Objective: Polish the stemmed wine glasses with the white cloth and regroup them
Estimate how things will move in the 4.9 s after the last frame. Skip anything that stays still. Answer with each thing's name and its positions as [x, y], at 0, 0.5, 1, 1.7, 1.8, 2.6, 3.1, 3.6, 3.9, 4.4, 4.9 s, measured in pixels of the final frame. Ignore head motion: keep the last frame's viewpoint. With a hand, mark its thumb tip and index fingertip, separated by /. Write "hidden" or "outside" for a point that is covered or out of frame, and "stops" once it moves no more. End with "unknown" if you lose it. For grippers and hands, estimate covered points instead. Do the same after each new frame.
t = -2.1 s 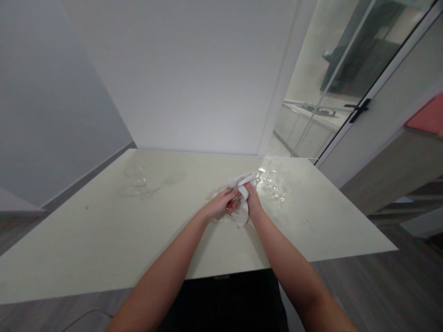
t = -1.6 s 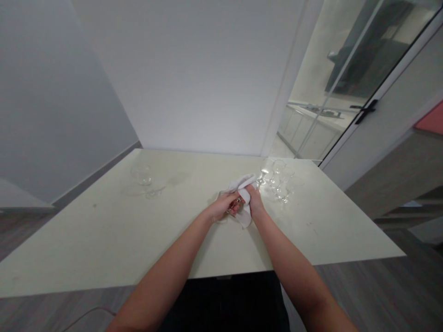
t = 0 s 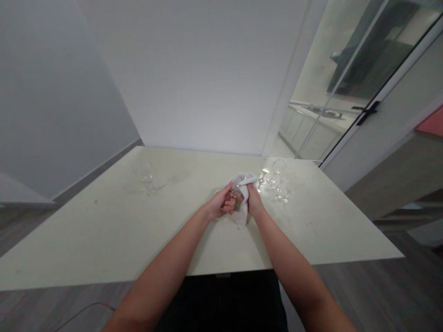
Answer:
white cloth: [242, 198] [242, 196] [244, 197] [242, 198] [243, 196] [239, 197] [240, 200] [248, 187] [248, 189] [235, 190] [241, 189]
clear stemmed wine glass: [236, 194] [233, 189] [235, 190] [235, 191] [236, 190] [235, 193] [235, 193] [239, 188] [235, 187] stops
left hand: [234, 184]/[238, 203] [237, 191]/[227, 193] [238, 197]/[226, 192] [239, 196]/[228, 192] [239, 195]/[229, 191] [229, 198]/[227, 193] [233, 198]/[230, 194] [241, 193]/[236, 199] [232, 180]/[234, 188] [227, 178]/[234, 180] [235, 184]/[230, 178]
right hand: [247, 181]/[241, 187] [241, 185]/[240, 185] [245, 181]/[238, 186] [253, 178]/[239, 187] [256, 177]/[238, 186] [257, 177]/[237, 190] [246, 180]/[241, 188] [262, 176]/[254, 177] [264, 179]/[256, 177] [229, 190]/[228, 182] [235, 191]/[232, 188]

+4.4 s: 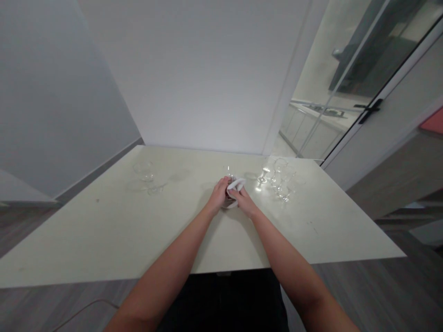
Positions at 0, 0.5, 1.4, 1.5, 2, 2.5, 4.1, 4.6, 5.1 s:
white cloth: [235, 189] [242, 188] [236, 212] [235, 214] [235, 211] [232, 204] [221, 198] stops
clear stemmed wine glass: [230, 184] [232, 185] [229, 187] [229, 186] [230, 185] [221, 182] [267, 178] stops
left hand: [227, 177]/[234, 179] [236, 184]/[231, 177] [233, 186]/[238, 181] [233, 184]/[237, 180] [233, 182]/[234, 179] [229, 180]/[221, 173] [277, 183]/[269, 171] [277, 181]/[268, 171] [275, 180]/[267, 171]

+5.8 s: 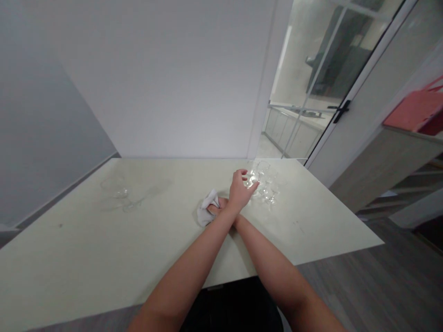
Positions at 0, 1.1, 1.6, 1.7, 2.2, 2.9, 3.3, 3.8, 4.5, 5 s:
white cloth: [207, 207] [221, 203] [223, 205] [225, 205] [221, 199] [222, 199] [223, 200] [227, 198] stops
clear stemmed wine glass: [117, 187] [124, 195] [207, 195] [204, 194] [213, 197] [213, 205] [214, 206] stops
left hand: [257, 183]/[247, 173] [140, 188]/[112, 187] [210, 191]/[207, 178] [206, 189]/[205, 179] [216, 205]/[214, 192] [221, 206]/[225, 201] [222, 206]/[220, 207] [223, 204]/[220, 210] stops
right hand: [208, 207]/[210, 208] [235, 189]/[221, 190] [211, 208]/[206, 201] [209, 205]/[206, 202] [215, 203]/[216, 198] [223, 193]/[223, 191] [224, 192]/[223, 192] [226, 190]/[228, 190] stops

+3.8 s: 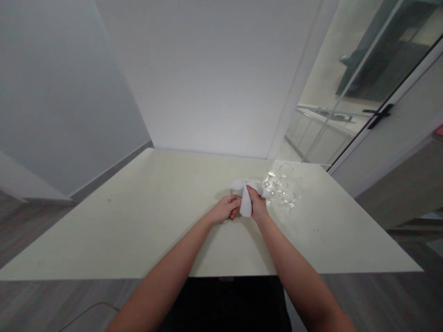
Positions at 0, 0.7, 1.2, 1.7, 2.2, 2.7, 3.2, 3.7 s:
clear stemmed wine glass: [237, 202] [235, 203] [236, 203] [235, 203] [239, 198] [239, 193] stops
left hand: [244, 200]/[240, 206] [244, 202]/[239, 212] [243, 200]/[238, 209] [242, 198]/[239, 203] [237, 193]/[239, 201] [240, 201]/[234, 196] [235, 204]/[232, 198] [237, 203]/[236, 194]
right hand: [247, 188]/[248, 188] [249, 188]/[247, 190] [249, 187]/[248, 189] [243, 191]/[242, 193] [256, 184]/[248, 185] [247, 188]/[247, 185] [238, 194]/[240, 192] [251, 187]/[249, 186]

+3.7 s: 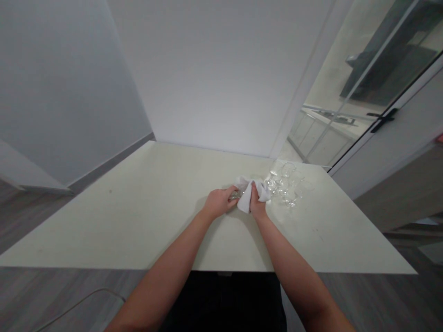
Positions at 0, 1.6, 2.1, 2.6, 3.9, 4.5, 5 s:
clear stemmed wine glass: [239, 192] [236, 192] [236, 193] [236, 193] [238, 192] [236, 192] [227, 179]
left hand: [238, 200]/[237, 191] [236, 200]/[231, 191] [237, 200]/[232, 191] [235, 201]/[231, 192] [238, 201]/[232, 195] [240, 201]/[234, 196] [231, 182]/[228, 180]
right hand: [253, 185]/[251, 184] [247, 189]/[242, 188] [248, 188]/[243, 187] [248, 189]/[241, 188] [249, 186]/[246, 187] [253, 184]/[247, 184] [255, 183]/[252, 180]

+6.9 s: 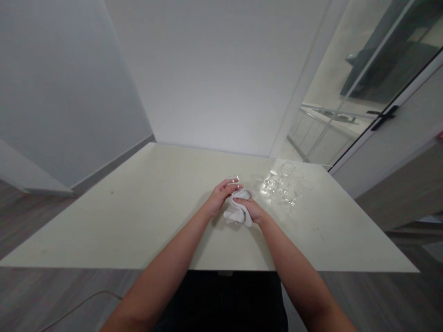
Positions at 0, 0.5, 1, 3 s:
white cloth: [237, 209] [241, 202] [237, 201] [236, 196]
clear stemmed wine glass: [234, 187] [225, 185] [220, 181] [279, 192]
left hand: [235, 188]/[238, 181] [232, 184]/[228, 175] [227, 181]/[222, 171] [290, 197]/[284, 181]

